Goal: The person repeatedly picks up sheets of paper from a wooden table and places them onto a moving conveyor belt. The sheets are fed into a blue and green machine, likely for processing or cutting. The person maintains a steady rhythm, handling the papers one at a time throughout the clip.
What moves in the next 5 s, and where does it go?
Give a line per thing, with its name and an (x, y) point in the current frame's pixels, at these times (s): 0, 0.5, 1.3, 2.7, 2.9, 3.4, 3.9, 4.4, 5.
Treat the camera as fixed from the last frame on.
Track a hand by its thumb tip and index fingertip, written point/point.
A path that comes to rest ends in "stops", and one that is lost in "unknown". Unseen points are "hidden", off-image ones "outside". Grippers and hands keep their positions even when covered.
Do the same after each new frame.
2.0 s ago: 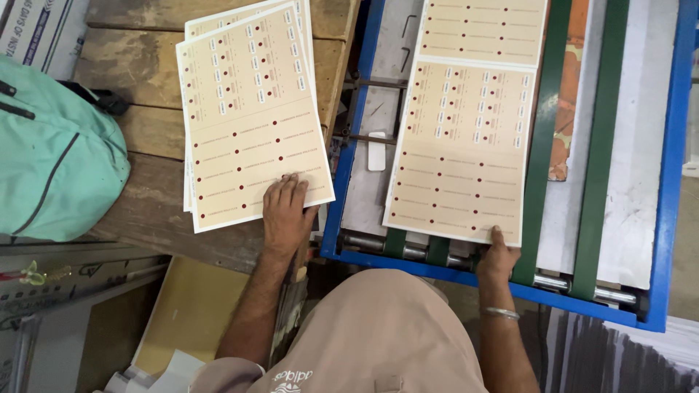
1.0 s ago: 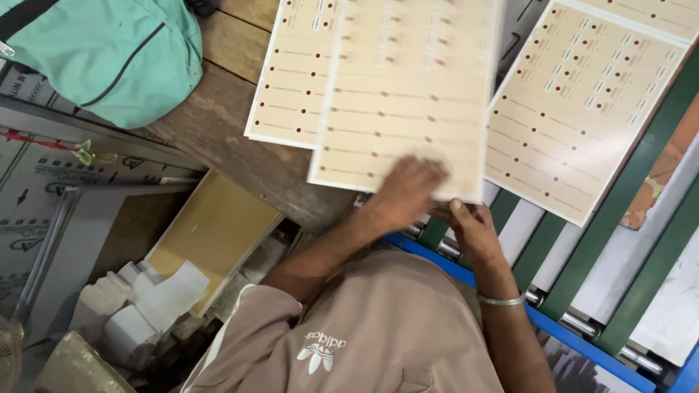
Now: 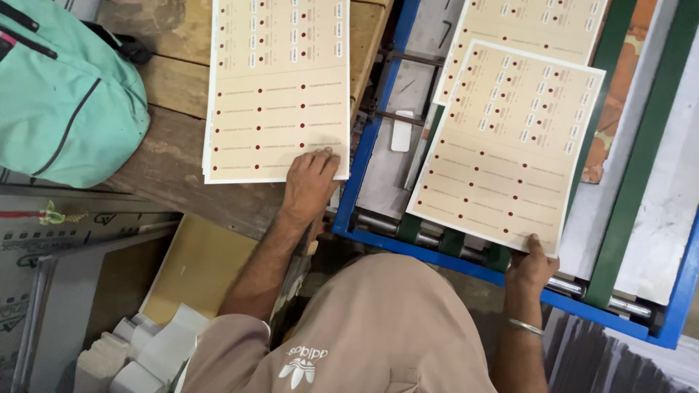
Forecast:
beige printed sheet with red dots: (508, 147) (490, 181) (505, 138) (548, 7) stops
beige printed sheet with red dots: (280, 76) (280, 76) (280, 76) (352, 100) (403, 98) (524, 138) (492, 180) (505, 157) (539, 9)
left hand: (341, 178)/(337, 158) (331, 177)/(332, 152) (332, 177)/(331, 154) (398, 220)/(404, 182) (383, 203)/(374, 166) (329, 179)/(333, 157) (340, 182)/(334, 156) (344, 184)/(331, 155) (334, 182)/(330, 159)
right hand: (534, 235)/(541, 232) (510, 274)/(517, 268) (522, 232)/(518, 232) (413, 200)/(405, 187) (476, 197)/(478, 184) (545, 231)/(551, 227) (504, 275)/(508, 268) (518, 243)/(525, 244) (507, 233)/(499, 232)

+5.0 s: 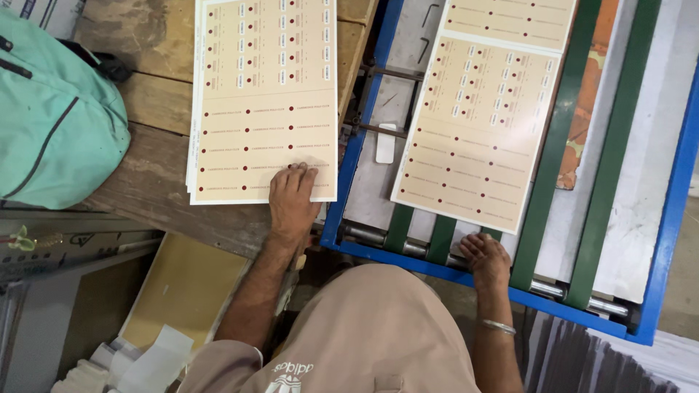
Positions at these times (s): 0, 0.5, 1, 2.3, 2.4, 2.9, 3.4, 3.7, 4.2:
beige printed sheet with red dots: (268, 96) (262, 96) (345, 117) (464, 179) (465, 177) (468, 153) (468, 120) stops
beige printed sheet with red dots: hidden hidden (265, 93) (265, 93) (265, 93) (265, 93) (265, 93) (260, 93) (358, 119)
left hand: (318, 192)/(314, 169) (299, 194)/(302, 166) (386, 223)/(384, 189) (310, 191)/(310, 167) (310, 191)/(310, 166) (308, 189)/(308, 167) (310, 197)/(306, 168) (291, 186)/(293, 158) (386, 227)/(381, 190)
right hand: (488, 236)/(480, 235) (456, 220)/(449, 215) (419, 203)/(416, 190) (488, 275)/(492, 267) (489, 270)/(492, 264) (496, 237)/(495, 234) (488, 246)/(480, 244) (464, 228)/(457, 223) (426, 207)/(425, 195)

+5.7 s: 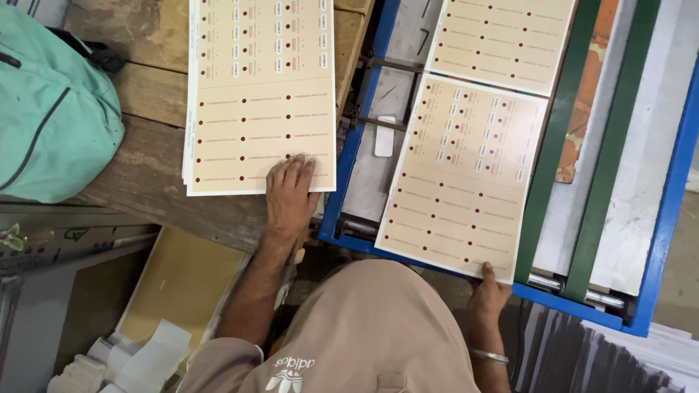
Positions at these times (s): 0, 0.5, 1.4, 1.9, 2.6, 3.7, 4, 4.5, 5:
beige printed sheet with red dots: (464, 175) (474, 148) (524, 12) stops
beige printed sheet with red dots: (264, 85) (264, 85) (322, 120) (465, 138) (478, 157) (488, 154) (493, 137) (526, 7) (526, 7)
left hand: (317, 189)/(311, 161) (312, 190)/(311, 163) (371, 219)/(374, 180) (329, 182)/(316, 152) (321, 185)/(318, 162) (317, 188)/(314, 162) (316, 188)/(314, 161) (318, 189)/(309, 162) (296, 171)/(296, 145)
right hand: (488, 265)/(492, 261) (492, 235)/(491, 232) (399, 212)/(390, 200) (516, 222)/(524, 213) (506, 246)/(511, 238) (499, 236)/(504, 232) (507, 219)/(502, 217) (490, 236)/(483, 234) (446, 211)/(438, 203)

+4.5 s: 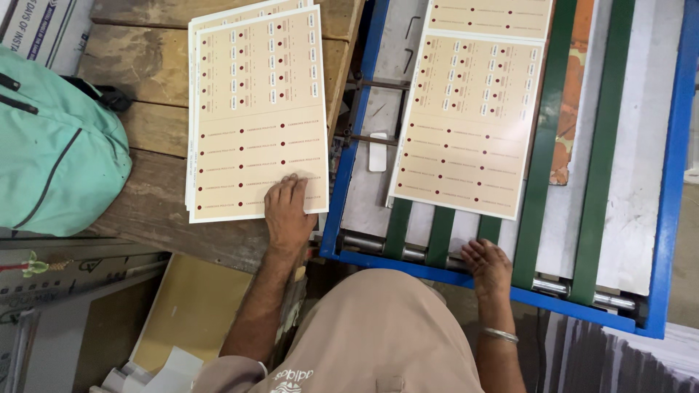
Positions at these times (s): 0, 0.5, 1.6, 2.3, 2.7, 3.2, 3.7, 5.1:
beige printed sheet with red dots: (260, 112) (257, 109) (473, 148) (450, 174) (456, 153) (473, 31) stops
beige printed sheet with red dots: hidden hidden (257, 109) (257, 109) (257, 109) (257, 109) (257, 111) (467, 164)
left hand: (313, 204)/(304, 178) (291, 188)/(289, 164) (310, 198)/(310, 177) (311, 201)/(306, 176) (312, 198)/(307, 178) (312, 199)/(302, 175) (300, 208)/(298, 177) (312, 201)/(311, 180)
right hand: (489, 242)/(482, 240) (439, 219)/(432, 212) (518, 228)/(520, 224) (493, 263)/(497, 256) (496, 234)/(499, 231) (499, 226)/(491, 225) (467, 229)/(461, 226) (504, 254)/(507, 249)

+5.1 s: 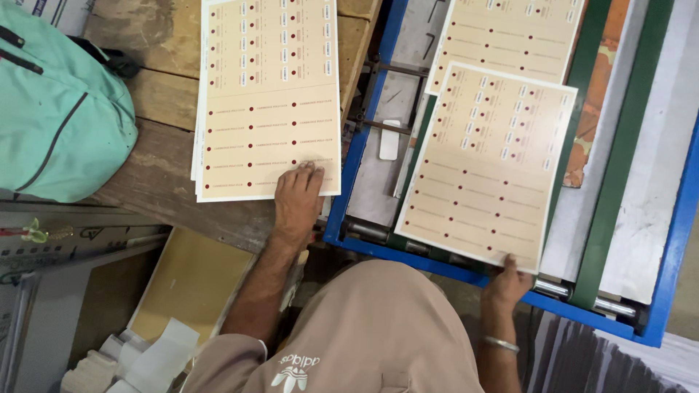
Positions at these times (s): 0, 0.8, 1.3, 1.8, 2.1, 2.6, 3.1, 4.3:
beige printed sheet with red dots: (489, 164) (481, 160) (501, 115) stops
beige printed sheet with red dots: (270, 95) (270, 95) (270, 95) (298, 109) (363, 118) (490, 148) (473, 175) (482, 144)
left hand: (320, 190)/(320, 170) (332, 194)/(316, 168) (323, 196)/(316, 168) (349, 203)/(351, 171) (393, 229)/(386, 190) (319, 186)/(317, 166) (326, 192)/(317, 165) (329, 194)/(315, 169)
right hand: (511, 254)/(514, 249) (496, 241)/(498, 234) (495, 232)/(487, 230) (426, 218)/(417, 207) (428, 206)/(427, 192) (528, 227)/(535, 220) (503, 262)/(511, 256) (499, 232)/(495, 230)

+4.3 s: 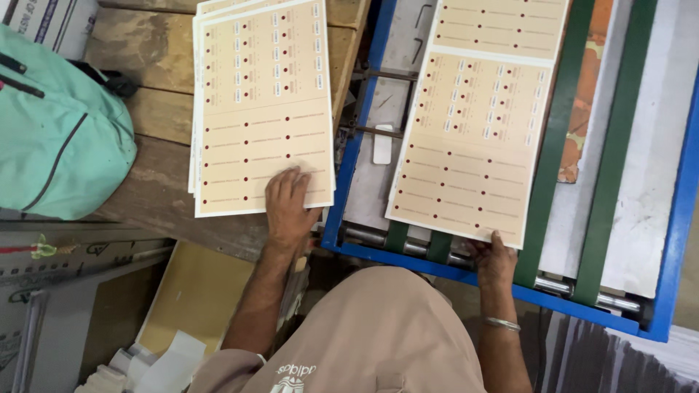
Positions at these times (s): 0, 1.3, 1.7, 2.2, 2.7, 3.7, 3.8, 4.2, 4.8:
beige printed sheet with red dots: (471, 145) outside stops
beige printed sheet with red dots: (265, 107) (273, 101) (348, 109) (481, 108) (488, 139) (488, 121) (488, 114) (479, 98) (479, 98)
beige printed sheet with red dots: hidden hidden (245, 71) (245, 71) (245, 71) (267, 61) (263, 58) (243, 75) (134, 209)
left hand: (322, 199)/(307, 175) (310, 190)/(306, 165) (407, 212)/(404, 180) (320, 189)/(315, 166) (322, 192)/(320, 170) (303, 176)/(304, 163) (293, 172)/(293, 160) (296, 195)/(285, 170) (202, 290)/(181, 279)
right hand: (496, 233)/(493, 230) (482, 203)/(471, 199) (414, 184)/(404, 177) (538, 190)/(542, 182) (520, 230)/(521, 226) (511, 208)/(510, 204) (508, 208)/(503, 206) (501, 218)/(494, 217) (566, 51)/(568, 47)

